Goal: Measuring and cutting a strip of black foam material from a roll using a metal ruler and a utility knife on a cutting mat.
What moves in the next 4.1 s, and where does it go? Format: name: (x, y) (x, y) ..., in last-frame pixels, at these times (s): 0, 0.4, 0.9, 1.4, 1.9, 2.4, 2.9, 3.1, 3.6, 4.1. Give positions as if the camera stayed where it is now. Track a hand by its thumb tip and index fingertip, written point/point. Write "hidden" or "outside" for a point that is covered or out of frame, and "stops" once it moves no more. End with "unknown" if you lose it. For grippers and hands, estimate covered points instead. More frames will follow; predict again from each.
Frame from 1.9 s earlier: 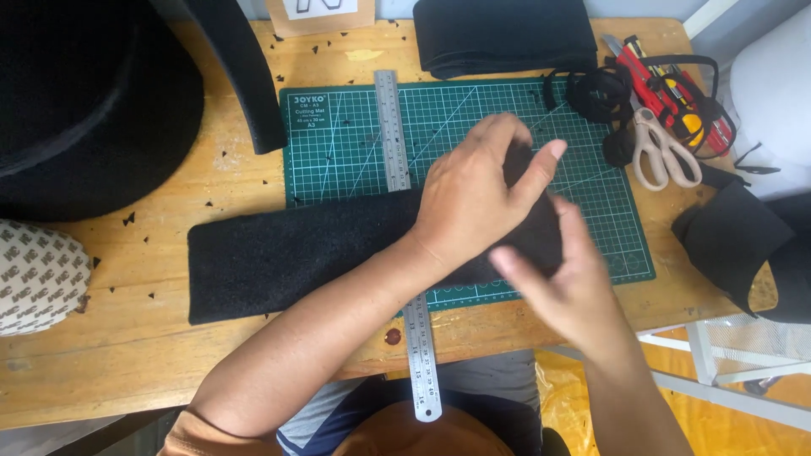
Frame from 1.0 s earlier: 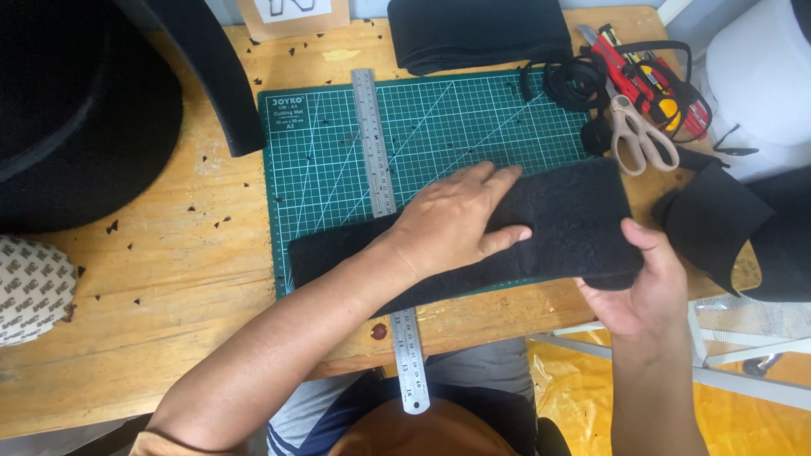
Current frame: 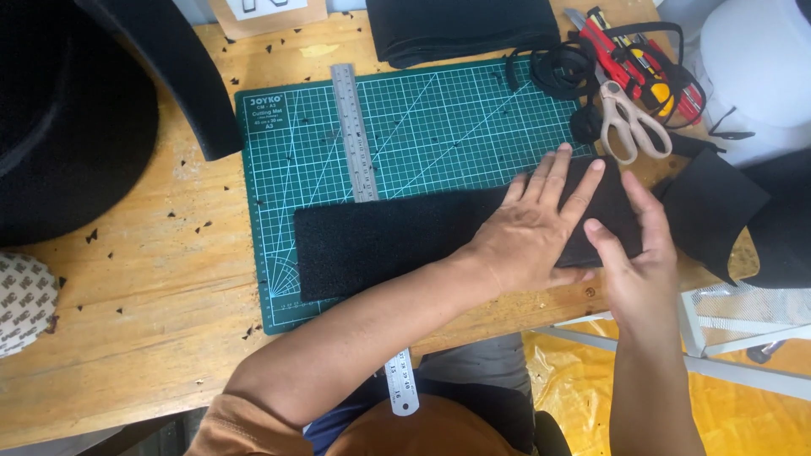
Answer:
black foam strip: (469, 233) (484, 234) (481, 236) (478, 234) (473, 234) (469, 237) (468, 224) (459, 226) (446, 239) (424, 253)
metal ruler: (370, 231) (370, 231) (364, 229) (339, 224) (269, 218) (277, 201) stops
left hand: (589, 285)/(594, 162) (437, 299)/(420, 186) (431, 409)/(416, 313) (371, 407)/(366, 328) (287, 360)/(245, 295) (360, 283)/(344, 198) (331, 261)/(325, 207) (315, 237)/(326, 205) (317, 233)/(335, 206) (281, 254)/(273, 231)
right hand: (594, 225)/(627, 176) (596, 235)/(640, 187) (438, 293)/(431, 222) (412, 285)/(384, 226) (412, 292)/(382, 236) (387, 273)/(375, 223) (374, 244)/(378, 238) (370, 267)/(376, 262) (357, 273)/(330, 207) (359, 285)/(327, 232)

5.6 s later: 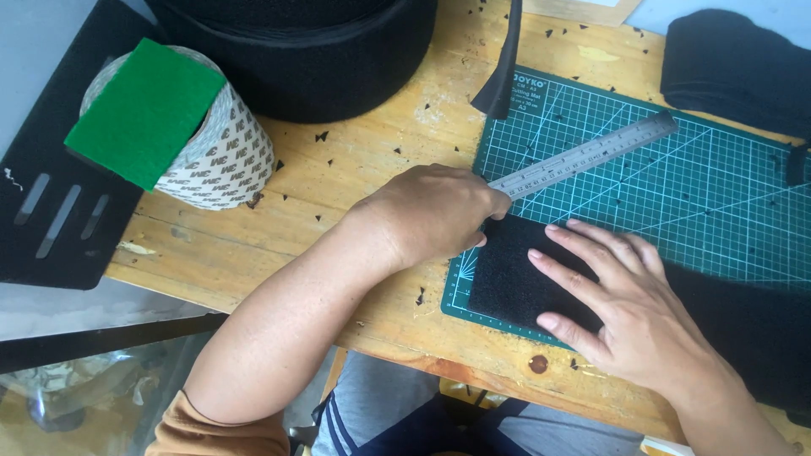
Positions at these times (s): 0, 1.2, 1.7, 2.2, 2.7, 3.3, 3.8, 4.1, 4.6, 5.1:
black foam strip: (653, 319) (647, 316) (638, 312) (635, 311) (635, 311) (631, 309) (627, 309) (622, 307) stops
metal ruler: (509, 189) (501, 176) stops
left hand: (476, 243)/(493, 223) (447, 195)/(454, 176) (489, 270)/(504, 226) (486, 273)/(499, 235) (479, 269)/(484, 232) (476, 266)/(484, 233) (477, 260)/(485, 227) (473, 214)/(470, 201) (491, 234)/(462, 205) (488, 232)/(463, 204)
right hand: (543, 321)/(531, 255) (523, 326)/(508, 254) (524, 325)/(509, 253) (524, 325)/(508, 254) (524, 323)/(508, 252) (523, 322)/(494, 270) stops

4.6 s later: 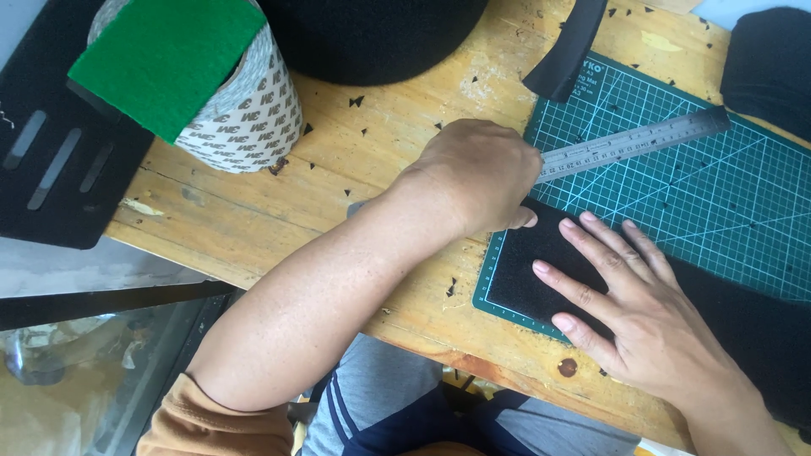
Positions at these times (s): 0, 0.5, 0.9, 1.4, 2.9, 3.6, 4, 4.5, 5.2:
black foam strip: (669, 319) (668, 319) (668, 319) (670, 320) (737, 330) (735, 329) (734, 328) (685, 313) (679, 313)
left hand: (531, 228)/(501, 193) (528, 225)/(501, 192) (527, 225)/(505, 189) (526, 224)/(502, 191) (544, 301)/(532, 289) (535, 299)/(526, 285) (542, 303)/(530, 281) (511, 272)/(524, 203) (505, 268)/(518, 210)
right hand: (558, 321)/(535, 267) (558, 321)/(534, 267) (557, 321)/(533, 266) (557, 322)/(534, 265) (632, 337)/(649, 237) (635, 334)/(645, 244) (637, 339)/(646, 244) (633, 339)/(637, 244) (631, 340)/(635, 245)

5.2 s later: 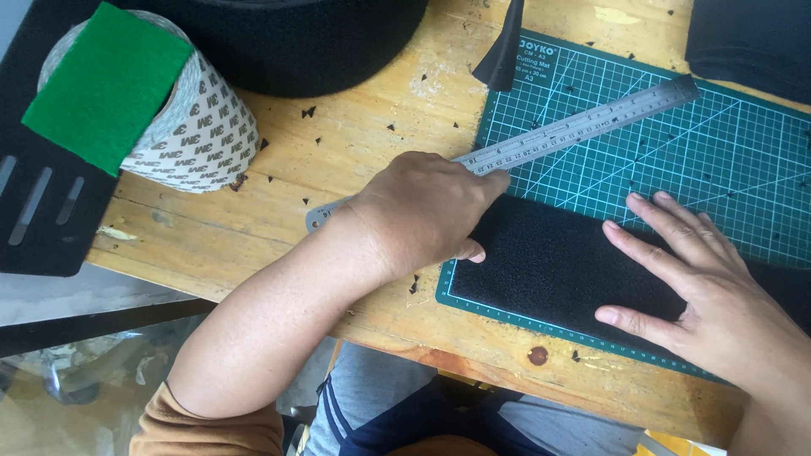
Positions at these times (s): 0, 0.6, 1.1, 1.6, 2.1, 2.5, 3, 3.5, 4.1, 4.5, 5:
black foam strip: (649, 291) (646, 288) (688, 299) (681, 300) (674, 300) (678, 302) (691, 299) (682, 301) (677, 302) (685, 303) (693, 304)
left hand: (473, 260)/(482, 201) (493, 295)/(456, 235) (473, 292)/(466, 188) (464, 289)/(457, 187) (459, 293)/(449, 188) (457, 294)/(450, 190) (465, 289)/(455, 187) (455, 294)/(449, 193) (446, 293)/(446, 194) (455, 296)/(455, 193) (469, 290)/(469, 188)
right hand: (611, 323)/(605, 226) (611, 323)/(606, 225) (620, 324)/(624, 222) (631, 319)/(638, 223) (629, 322)/(637, 228) (632, 321)/(639, 228) (653, 322)/(667, 242) (703, 332)/(701, 271) (709, 338)/(706, 279) stops

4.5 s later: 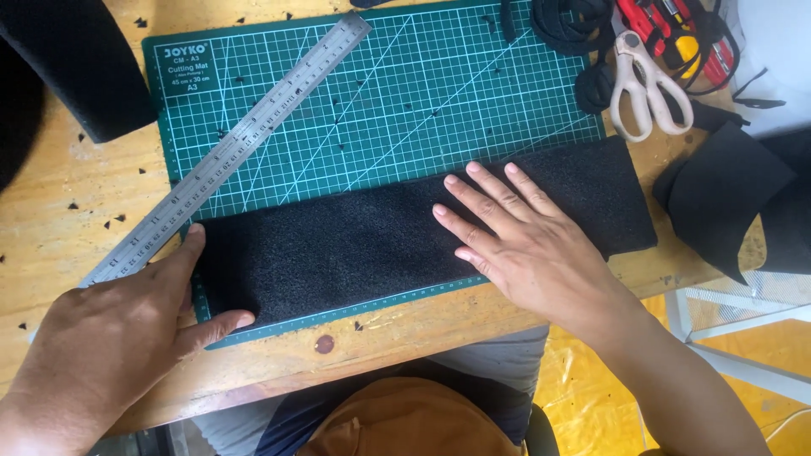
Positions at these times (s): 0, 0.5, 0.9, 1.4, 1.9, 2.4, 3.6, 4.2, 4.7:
black foam strip: (433, 233) (433, 234) (429, 235) (427, 235) (423, 237) (418, 240) (405, 241) stops
left hand: (240, 328)/(191, 234) (242, 320)/(191, 228) (243, 322)/(189, 230) (241, 321)/(237, 259) (271, 327)/(248, 277) (307, 323)/(248, 261) (222, 307)/(249, 268) (229, 328)/(235, 256) (232, 326)/(236, 258)
right hand: (461, 256)/(434, 206) (463, 253)/(434, 207) (463, 254)/(432, 208) (461, 256)/(430, 209) (463, 256)/(431, 208) (466, 251)/(441, 207) (445, 269)/(435, 210) stops

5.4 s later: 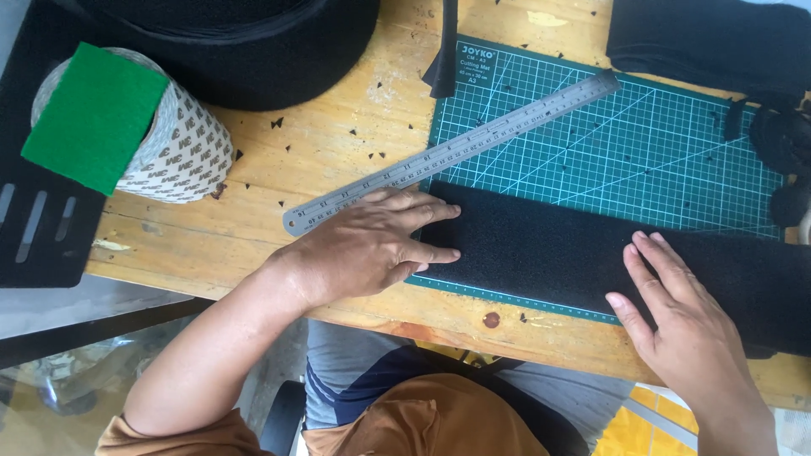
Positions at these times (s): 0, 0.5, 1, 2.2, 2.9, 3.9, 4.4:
right hand: (614, 303)/(626, 251) (614, 305)/(626, 250) (614, 305)/(626, 251) (647, 292)/(637, 250) stops

